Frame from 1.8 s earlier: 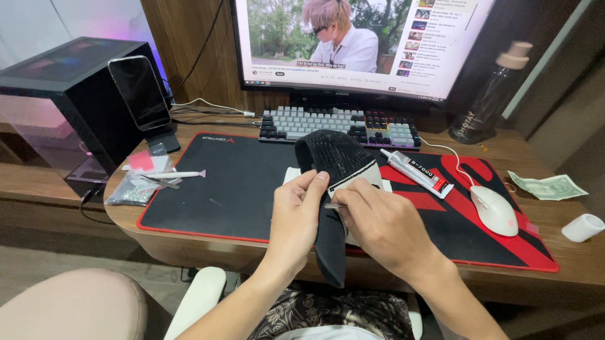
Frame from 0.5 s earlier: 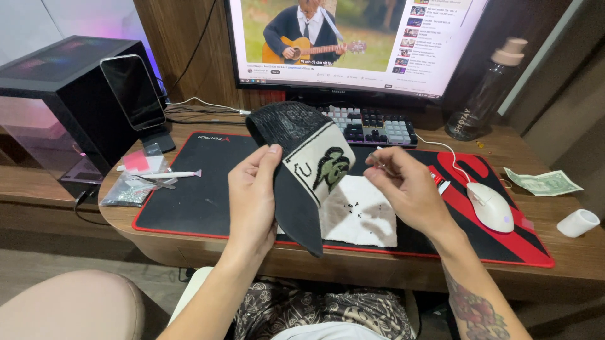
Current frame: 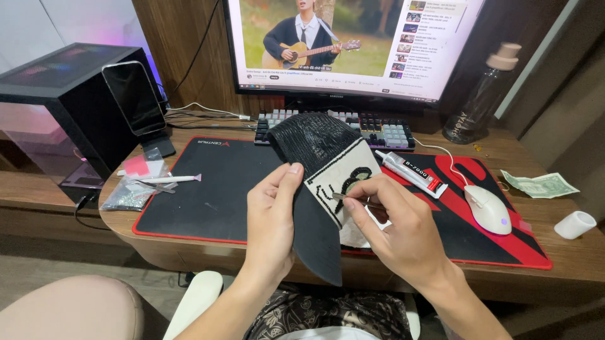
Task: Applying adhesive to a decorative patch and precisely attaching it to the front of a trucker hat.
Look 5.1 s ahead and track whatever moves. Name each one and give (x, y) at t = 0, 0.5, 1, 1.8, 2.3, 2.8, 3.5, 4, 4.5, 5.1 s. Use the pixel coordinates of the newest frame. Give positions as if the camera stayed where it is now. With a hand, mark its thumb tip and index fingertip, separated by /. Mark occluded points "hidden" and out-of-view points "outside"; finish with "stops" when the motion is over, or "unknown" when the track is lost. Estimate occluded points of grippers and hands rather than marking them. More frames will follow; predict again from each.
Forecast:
black and white trucker hat: (320, 179) (317, 179) (316, 179) (314, 180) (318, 181) (316, 177) (316, 175) (318, 175) (319, 176) (341, 182)
small metal tweezers: (348, 197) (349, 198) (348, 196) (343, 195) (343, 195) (339, 193) (339, 193) (339, 192) (338, 193) (331, 193)
left hand: (298, 167)/(289, 200) (292, 165)/(286, 198) (293, 167)/(283, 204) (290, 169)/(284, 204) (293, 171)/(285, 205) (293, 174)/(289, 209) (294, 174)/(289, 210) (296, 175)/(291, 211) (297, 177)/(291, 211) (324, 190)/(312, 222)

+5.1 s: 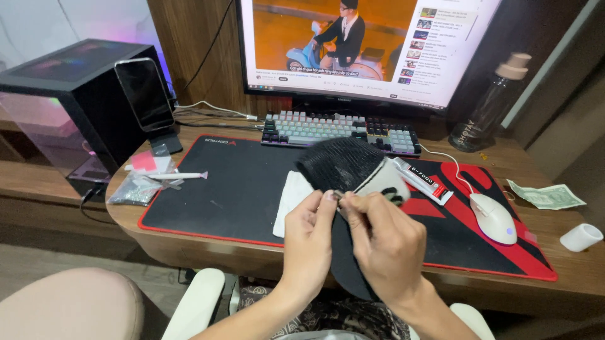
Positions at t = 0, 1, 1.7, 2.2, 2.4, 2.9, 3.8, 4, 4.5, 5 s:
black and white trucker hat: (350, 185) (299, 165) (292, 161) (325, 179) (327, 180) (331, 182) (331, 185) (333, 186) (335, 192) (337, 199)
small metal tweezers: (340, 196) (389, 178) (375, 197) (364, 194) (385, 200) (370, 205) (360, 201) (358, 204) (355, 206) (357, 215)
left hand: (332, 193)/(320, 224) (269, 155)/(279, 165) (260, 153)/(274, 160) (296, 171)/(306, 190) (303, 170)/(290, 206) (305, 172)/(292, 211) (304, 173)/(288, 211) (307, 174)/(291, 211) (309, 175)/(300, 210) (317, 181)/(304, 216)
right hand: (347, 203)/(353, 206) (377, 178)/(373, 174) (365, 205)/(361, 198) (358, 204)/(366, 179) (379, 204)/(376, 199) (365, 213)/(366, 207) (369, 205)/(365, 200) (367, 206)/(364, 202) (365, 206)/(360, 205) (374, 216)/(362, 214)

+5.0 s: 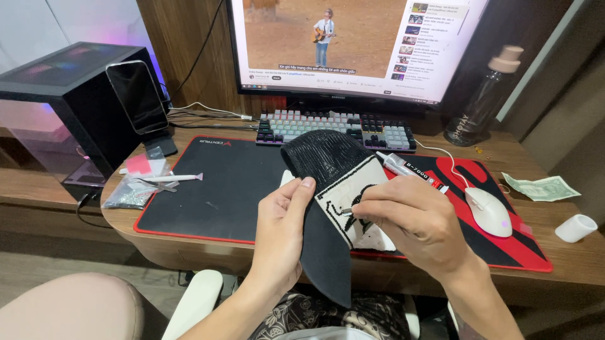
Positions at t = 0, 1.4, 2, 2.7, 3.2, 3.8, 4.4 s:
black and white trucker hat: (331, 196) (328, 194) (325, 188) (320, 179) stops
small metal tweezers: (351, 212) (346, 205) (358, 206) (357, 204) (350, 202) (343, 203) (342, 202)
left hand: (310, 179)/(298, 215) (305, 173)/(304, 200) (299, 173)/(290, 208) (291, 171)/(285, 206) (295, 173)/(286, 208) stops
right hand: (367, 212)/(356, 211) (355, 205)/(352, 203) (357, 209)/(347, 184) (353, 206)/(350, 207) (350, 207)/(347, 214) (345, 210)/(344, 217) (343, 205)/(341, 221)

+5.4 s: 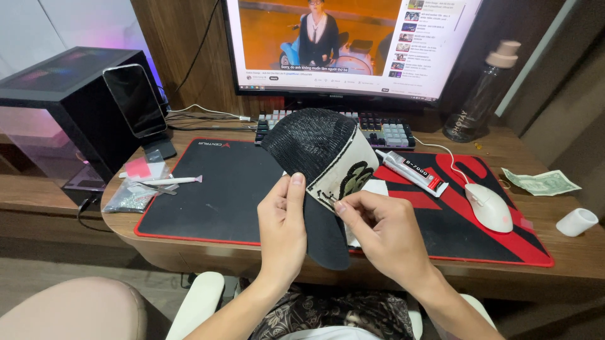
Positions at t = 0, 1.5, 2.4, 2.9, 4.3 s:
black and white trucker hat: (319, 176) (322, 184) (322, 185) (324, 187) (316, 183)
small metal tweezers: (339, 202) (356, 199) (350, 200) (345, 201) (334, 206)
right hand: (338, 207)/(339, 218) (353, 204)/(354, 198) (354, 204)/(357, 205) (349, 206)/(353, 212) (337, 205)/(339, 216)

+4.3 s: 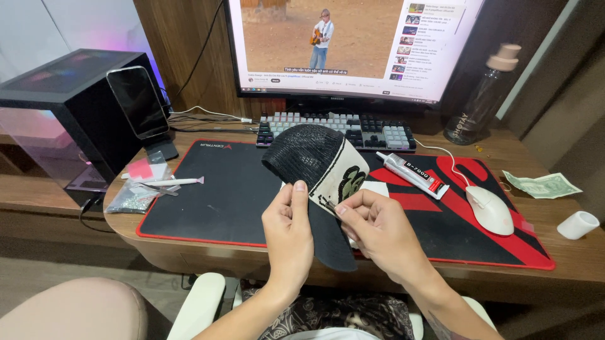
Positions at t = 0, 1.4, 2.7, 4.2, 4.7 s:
small metal tweezers: (336, 207) (335, 205) (337, 204) (346, 191) (342, 197)
left hand: (299, 184)/(293, 218) (302, 185)/(296, 219) (307, 186)/(299, 220) (298, 181)/(312, 193) (304, 180)/(318, 193)
right hand: (338, 206)/(341, 217) (338, 211)/(342, 217) (339, 211)/(344, 212) (343, 199)/(345, 189) (342, 196)/(333, 190)

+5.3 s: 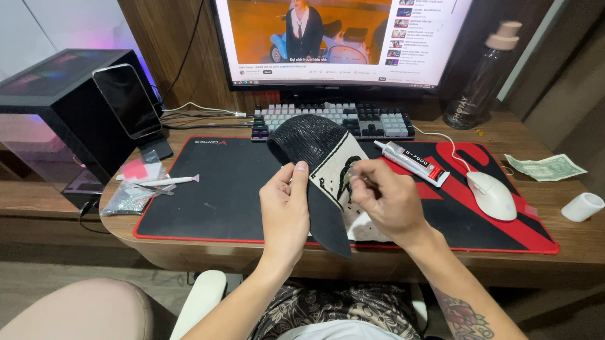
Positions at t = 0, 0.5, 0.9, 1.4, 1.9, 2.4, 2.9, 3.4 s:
black and white trucker hat: (320, 176) (321, 176) (325, 177) (310, 171) (274, 151) (282, 157) (318, 172) (322, 176)
small metal tweezers: (354, 173) (339, 192) (336, 197) (367, 175) (367, 177) (372, 173) (360, 190) (348, 192)
left hand: (297, 173)/(312, 184) (297, 172)/(312, 184) (305, 172)/(318, 190) (286, 159)/(298, 174) (244, 148)/(257, 158) (254, 149)/(268, 163) (293, 167)/(305, 184) (296, 172)/(310, 192)
right hand: (354, 181)/(351, 175) (340, 189)/(330, 188) (341, 191)/(335, 187) (361, 176)/(356, 173) (360, 195)/(361, 190) (360, 188)/(361, 181) (348, 193)/(341, 178) (345, 194)/(334, 190)

